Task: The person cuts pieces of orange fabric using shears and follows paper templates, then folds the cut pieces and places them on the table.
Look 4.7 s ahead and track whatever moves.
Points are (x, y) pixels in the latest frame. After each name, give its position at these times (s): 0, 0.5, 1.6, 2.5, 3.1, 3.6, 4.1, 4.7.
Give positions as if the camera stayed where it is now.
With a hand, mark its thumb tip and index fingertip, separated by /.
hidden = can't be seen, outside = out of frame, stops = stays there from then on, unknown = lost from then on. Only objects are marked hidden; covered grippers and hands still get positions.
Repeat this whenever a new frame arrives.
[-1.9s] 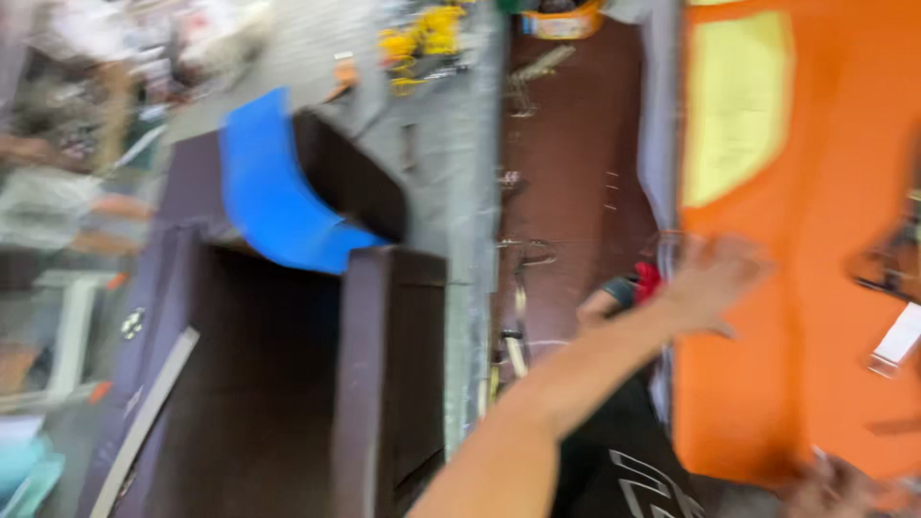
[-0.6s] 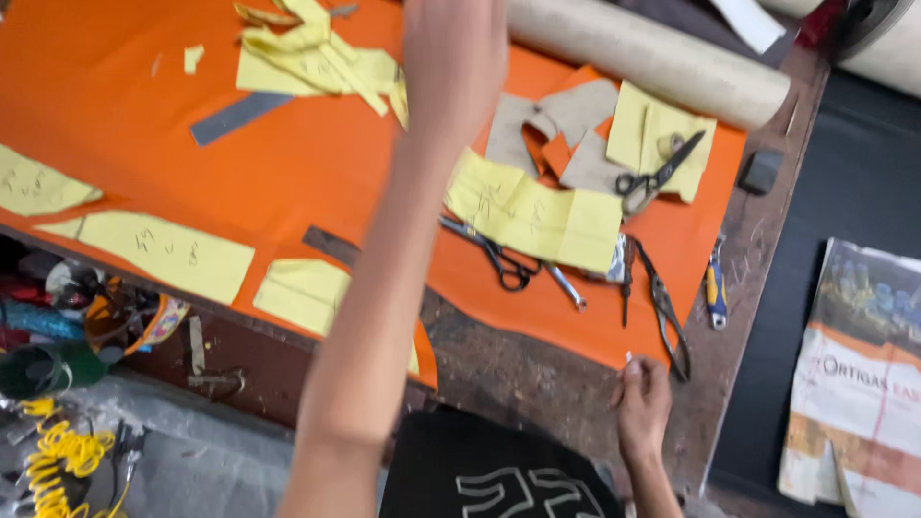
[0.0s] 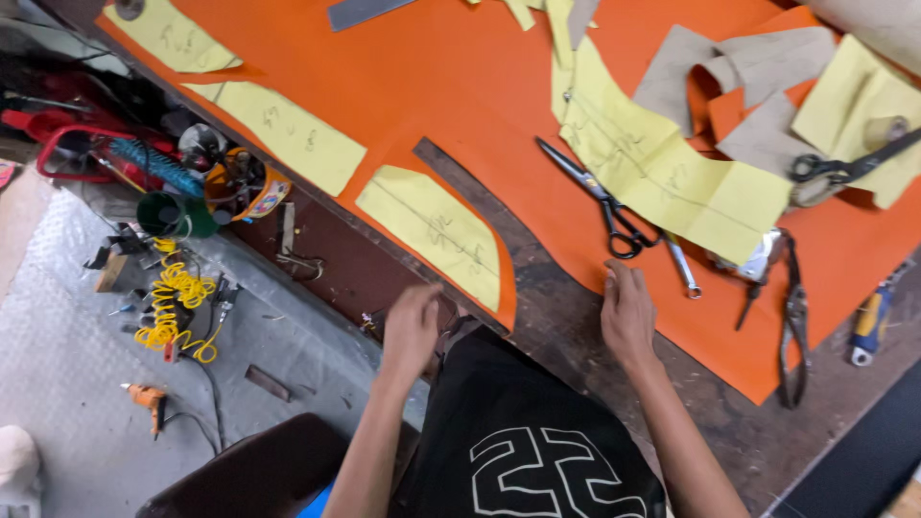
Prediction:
yellow paper template with one curved end: (435, 232) (435, 232) (447, 257) (444, 257) (442, 257) stops
small white chalk: (657, 302) (595, 304) stops
left hand: (433, 304)/(438, 287) (366, 239)/(392, 215) (361, 233)/(390, 196) (358, 231)/(389, 198) (357, 231)/(388, 194) (355, 231)/(386, 194) stops
right hand: (611, 279)/(611, 263) (513, 310)/(524, 285) (491, 321)/(501, 288) (492, 324)/(500, 290) (495, 331)/(507, 295) (481, 321)/(494, 280) stops

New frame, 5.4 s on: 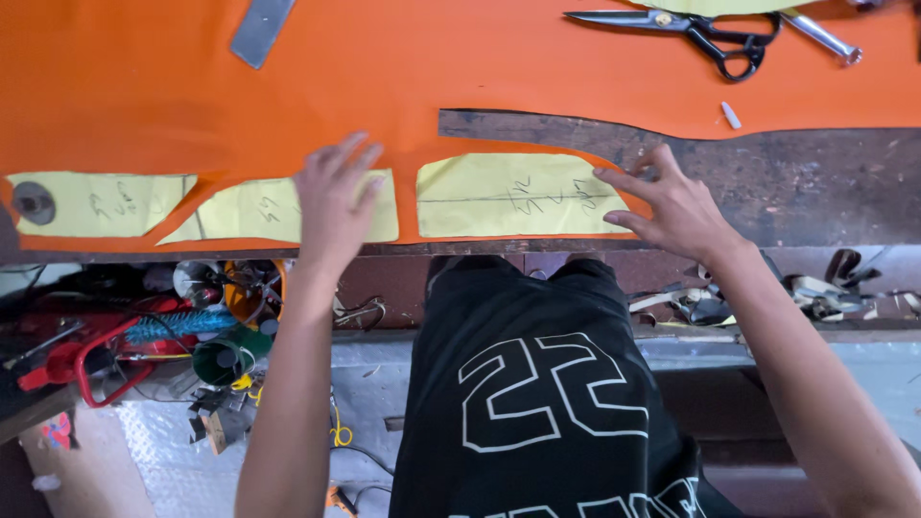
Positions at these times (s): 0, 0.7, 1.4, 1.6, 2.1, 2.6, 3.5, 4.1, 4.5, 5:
silver combination wrench: (817, 33) (817, 33) (817, 33) (817, 33) (817, 33) (817, 33) (817, 33) (817, 33) (840, 81) (452, 192)
yellow paper template with one curved end: (515, 196) (515, 196) (515, 196) (515, 196) (517, 205) (523, 205) (491, 202) stops
left hand: (380, 187)/(374, 153) (353, 225)/(292, 199) (494, 236)/(476, 184) (492, 237)/(473, 184) (488, 238)/(481, 186) (491, 234)/(484, 186) (488, 241)/(488, 186) (483, 245)/(481, 188) (483, 250)/(461, 192) (483, 249)/(453, 206)
right hand: (612, 223)/(600, 174) (510, 225)/(492, 189) (508, 232)/(488, 195) (531, 233)/(514, 194) (616, 230)/(598, 190) (616, 237)/(598, 195) (607, 238)/(596, 196) (788, 90)/(815, 53) (871, 142)/(867, 143) (514, 204)/(497, 193)

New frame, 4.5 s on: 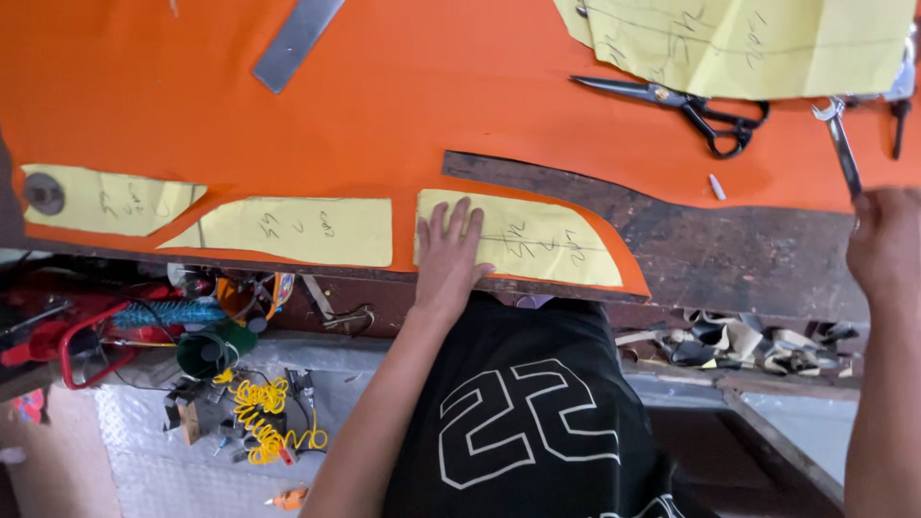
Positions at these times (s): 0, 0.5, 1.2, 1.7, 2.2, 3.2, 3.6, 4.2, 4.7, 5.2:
black-handled tailor's shears: (682, 101) (682, 101) (682, 101) (682, 101) (682, 101) (709, 96) (707, 339) (639, 353) (640, 344) (638, 325)
silver combination wrench: (845, 155) (483, 215) (456, 198) stops
left hand: (490, 270)/(476, 211) (490, 269)/(466, 224) (486, 264)/(464, 218) (555, 260)/(574, 233) (564, 266)/(579, 241) (582, 270)/(578, 242) (584, 261)/(575, 237) (574, 265)/(565, 237) (574, 267)/(565, 238) (576, 266)/(561, 222)
right hand: (862, 212)/(858, 213) (527, 230)/(512, 217) (590, 265)/(587, 236) (606, 268)/(601, 240) (667, 254)/(671, 228) (745, 145)/(756, 124) (724, 406)/(706, 392) (648, 408)/(635, 383) (652, 397)/(644, 368) (663, 380)/(655, 352)

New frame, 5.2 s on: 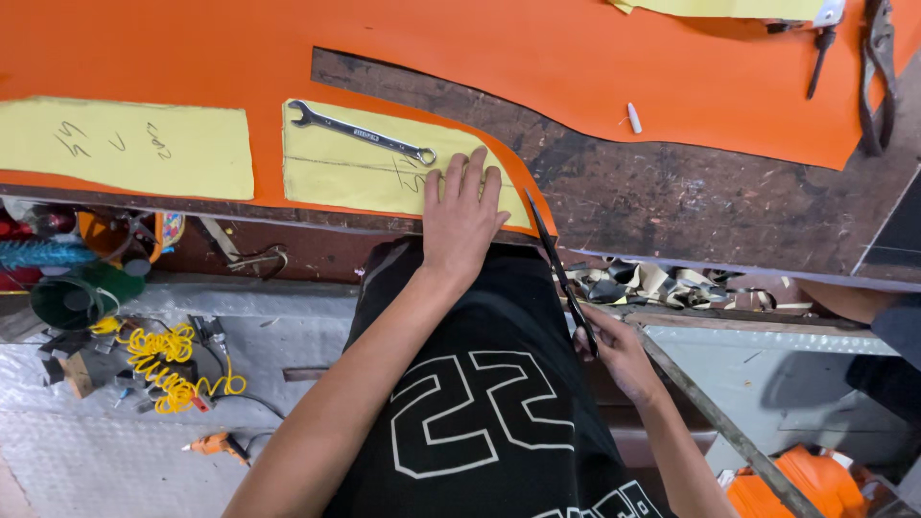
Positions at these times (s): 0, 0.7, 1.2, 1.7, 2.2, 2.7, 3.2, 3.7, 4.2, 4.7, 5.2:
black-handled tailor's shears: (561, 279) (563, 250) (562, 233) (567, 221) (566, 205) (566, 163) (551, 130) (549, 106) (511, 93) (498, 86) (487, 77)
left hand: (504, 218)/(490, 169) (506, 219)/(487, 168) (507, 218)/(486, 172) (508, 218)/(489, 175) (507, 215)/(488, 176) (501, 207)/(487, 172) (492, 185)/(481, 144) (506, 174)/(493, 131) (513, 178)/(498, 130) (519, 168)/(500, 127) (521, 165)/(502, 125)
right hand: (577, 330)/(572, 304) (594, 306)/(582, 281) (603, 284)/(592, 263) (615, 268)/(605, 248) (625, 242)/(607, 224) (634, 208)/(613, 195) (639, 160)/(618, 155) (632, 120)/(612, 114) (594, 105)/(576, 106) (581, 100)/(571, 101) (569, 87)/(561, 86)

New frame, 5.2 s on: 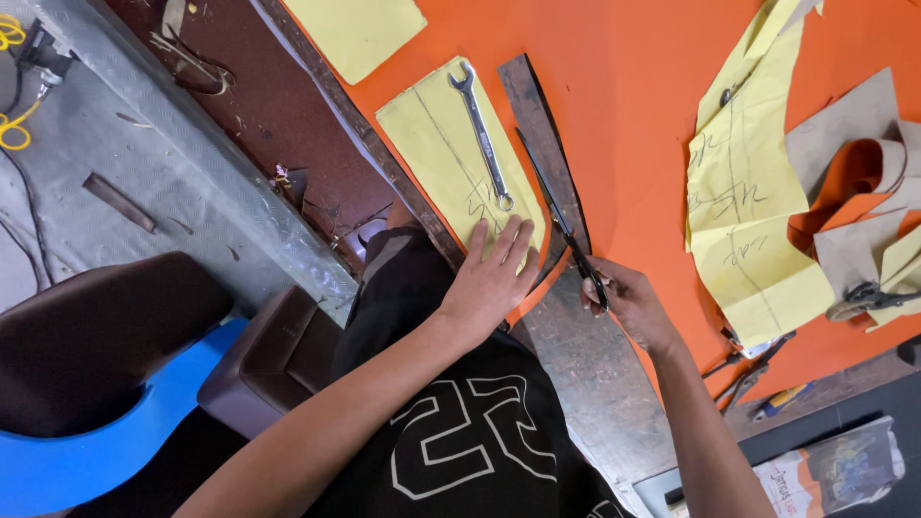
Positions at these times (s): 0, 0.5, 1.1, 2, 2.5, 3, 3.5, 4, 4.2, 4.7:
black-handled tailor's shears: (566, 230) (561, 211) (552, 184) (554, 186) (549, 173) (547, 172) (607, 76) (607, 64) (594, 67) (564, 74)
left hand: (507, 286)/(528, 249) (512, 285)/(529, 252) (510, 294)/(526, 262) (508, 290)/(525, 258) (520, 287)/(542, 256) (466, 196)/(448, 140) (449, 179)/(445, 136) stops
right hand: (585, 280)/(576, 261) (580, 260)/(571, 243) (574, 239)/(564, 228) (571, 241)/(562, 221) (567, 226)/(556, 214) (567, 220)/(554, 212) (675, 69)/(651, 64) (669, 51)/(644, 49) (668, 58)/(645, 55) (626, 53)/(609, 44)

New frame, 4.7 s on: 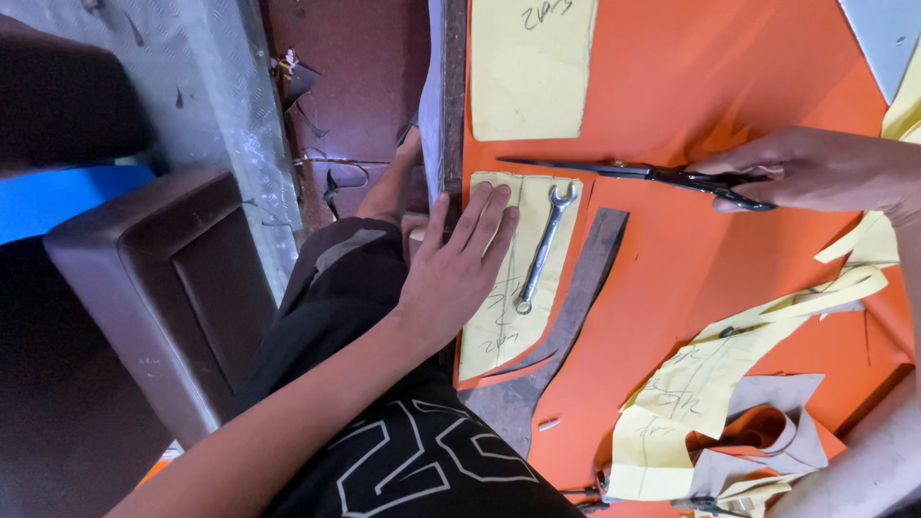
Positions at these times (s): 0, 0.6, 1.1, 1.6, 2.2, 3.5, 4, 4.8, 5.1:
black-handled tailor's shears: (645, 171) (605, 170) (697, 219) (670, 283) (637, 317) stops
silver combination wrench: (544, 246) (544, 246) (544, 246) (544, 246) (477, 240) outside stops
yellow paper template with one curved end: (518, 270) (518, 270) (518, 270) (518, 270) (518, 270) (524, 352) (596, 397) (551, 291) (548, 309)
orange fabric piece with one curved end: hidden (519, 260) (519, 260) (519, 260) (519, 260) (523, 351) (594, 396) (601, 390) (608, 393)
left hand: (486, 261)/(507, 208) (487, 256)/(511, 203) (482, 231)/(505, 175) (484, 217)/(513, 175) (459, 157)/(469, 152) (604, 330)/(653, 316) (619, 384)/(644, 394) (499, 297)/(538, 279) (474, 343)/(511, 351)
right hand: (723, 196)/(705, 165) (680, 198)/(651, 173) (665, 295)/(678, 265) (632, 333)/(663, 319) (432, 294)/(467, 277) (439, 373)/(443, 359) (468, 366)/(486, 366) (516, 353)/(535, 357) (524, 357)/(538, 359)

